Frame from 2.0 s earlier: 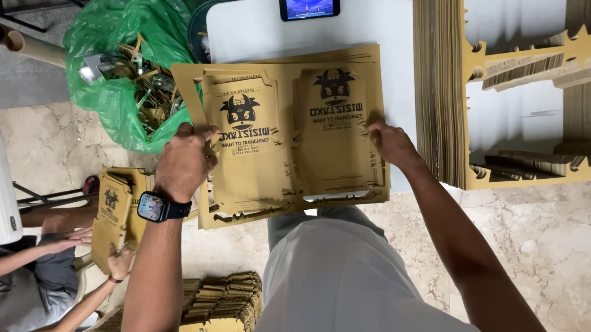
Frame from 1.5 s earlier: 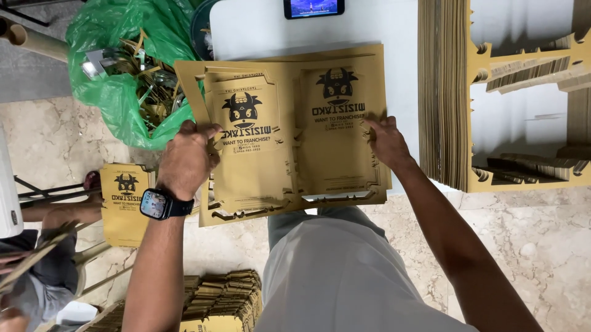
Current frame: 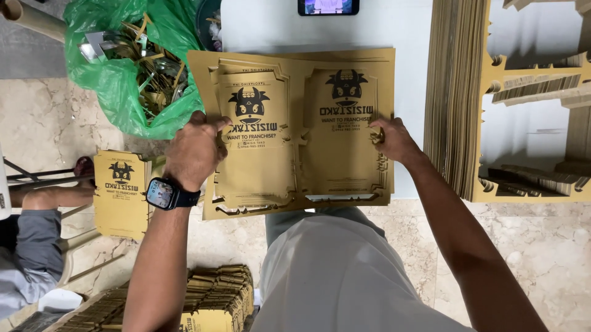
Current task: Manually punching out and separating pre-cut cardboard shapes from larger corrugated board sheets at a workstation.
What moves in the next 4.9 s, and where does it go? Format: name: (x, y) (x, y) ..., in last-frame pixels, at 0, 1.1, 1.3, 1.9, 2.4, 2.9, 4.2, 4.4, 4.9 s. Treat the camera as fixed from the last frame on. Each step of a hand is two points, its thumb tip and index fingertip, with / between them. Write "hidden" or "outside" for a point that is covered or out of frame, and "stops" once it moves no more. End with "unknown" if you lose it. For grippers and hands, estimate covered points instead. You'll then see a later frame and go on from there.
bunch of die-cut yellow cardboard sheet frames: (295, 136) (295, 134) (295, 132) (320, 137) (290, 141) (301, 138) stops
left hand: (218, 153)/(226, 128) (208, 148)/(213, 146) (210, 146)/(223, 138) (284, 166)/(294, 145) (220, 151)/(247, 133) (199, 181)/(215, 128) (221, 169)/(224, 149) stops
right hand: (376, 146)/(371, 125) (375, 140)/(368, 121) (370, 144)/(363, 113) (368, 155)/(363, 127) (381, 164)/(377, 139) (428, 154)/(416, 123) (381, 147)/(374, 124) (383, 146)/(378, 126) (383, 146)/(378, 127)

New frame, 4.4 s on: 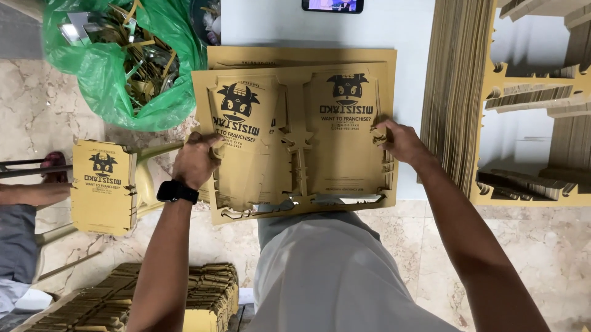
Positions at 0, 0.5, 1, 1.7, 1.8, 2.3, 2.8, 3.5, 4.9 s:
left hand: (217, 165)/(220, 143) (217, 164)/(221, 143) (218, 164)/(222, 143) (217, 166)/(221, 145) (217, 165)/(221, 144) (225, 161)/(230, 140) (224, 155)/(230, 138) (221, 154)/(228, 140) (216, 156)/(224, 139)
right hand: (382, 148)/(378, 128) (382, 148)/(378, 129) (384, 146)/(382, 126) (386, 146)/(382, 126) (388, 143)/(382, 123) (391, 143)/(383, 125) (398, 152)/(388, 135) (384, 149)/(380, 129) (380, 152)/(376, 131)

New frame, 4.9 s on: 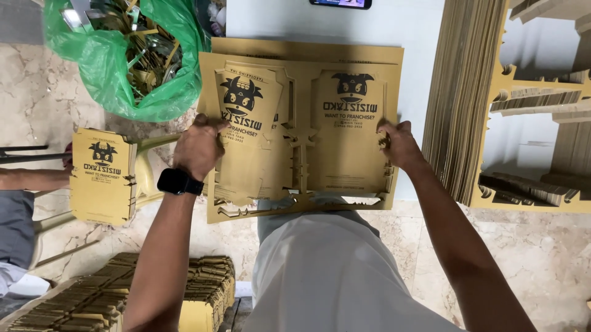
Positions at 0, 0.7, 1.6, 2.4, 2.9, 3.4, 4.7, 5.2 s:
bunch of die-cut yellow cardboard sheet frames: (302, 136) (304, 139) (311, 120) (285, 94) (279, 81) (305, 87) (317, 118) (297, 126)
left hand: (218, 149)/(226, 133) (232, 161)/(247, 130) (118, 133)/(132, 135) unknown
right hand: (382, 151)/(379, 130) (398, 162)/(394, 139) (425, 163)/(429, 132) (387, 165)/(392, 137) (380, 155)/(391, 127) (391, 150)/(401, 124) (443, 131)/(433, 100) (376, 139)/(371, 114)

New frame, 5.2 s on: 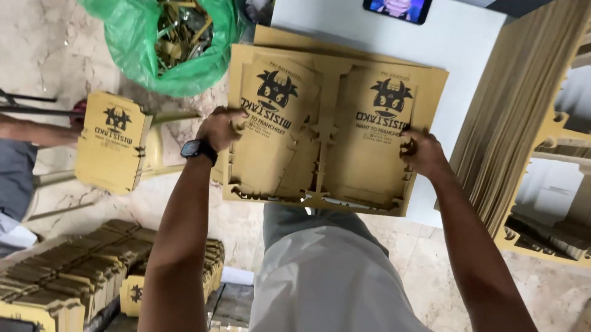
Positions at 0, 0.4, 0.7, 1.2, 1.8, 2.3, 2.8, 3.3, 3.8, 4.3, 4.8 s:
right hand: (401, 158)/(401, 132) (404, 155)/(402, 134) (404, 160)/(411, 120) (321, 215)/(321, 201) (325, 210)/(327, 197) (323, 214)/(325, 189) (320, 220)/(322, 198) (415, 190)/(411, 180) (394, 214)/(399, 199) (400, 216)/(399, 198) (395, 225)/(397, 201)

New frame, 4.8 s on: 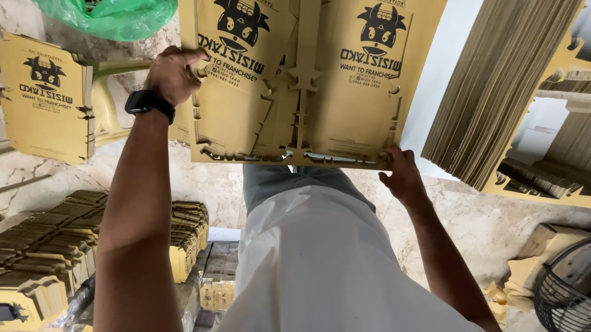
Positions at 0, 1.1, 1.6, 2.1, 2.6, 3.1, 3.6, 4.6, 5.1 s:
right hand: (381, 177)/(384, 152) (380, 176)/(390, 151) (385, 153)/(392, 120) (392, 106)/(394, 78) (398, 104)/(398, 78) (399, 108)/(400, 81) (395, 104)/(399, 79) (400, 104)/(398, 78) (404, 104)/(400, 79)

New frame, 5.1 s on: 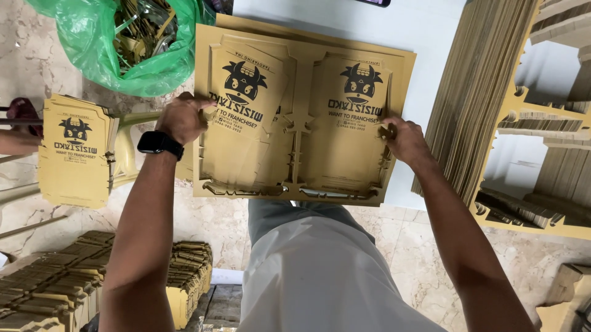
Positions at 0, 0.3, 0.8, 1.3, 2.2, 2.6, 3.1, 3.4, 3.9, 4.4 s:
left hand: (206, 125)/(217, 109) (205, 129)/(215, 113) (205, 128)/(214, 115) (206, 123)/(214, 109) (206, 122)/(215, 105) (208, 125)/(216, 109) (205, 130)/(213, 115) (191, 124)/(217, 110) (201, 118)/(215, 105) (202, 118)/(217, 110)
right hand: (389, 143)/(383, 122) (391, 149)/(384, 129) (381, 150)/(378, 127) (382, 153)/(383, 129) (388, 149)/(383, 124) (393, 147)/(385, 128) (397, 142)/(390, 123) (406, 143)/(384, 107) (401, 126)/(394, 91) (411, 136)/(407, 93)

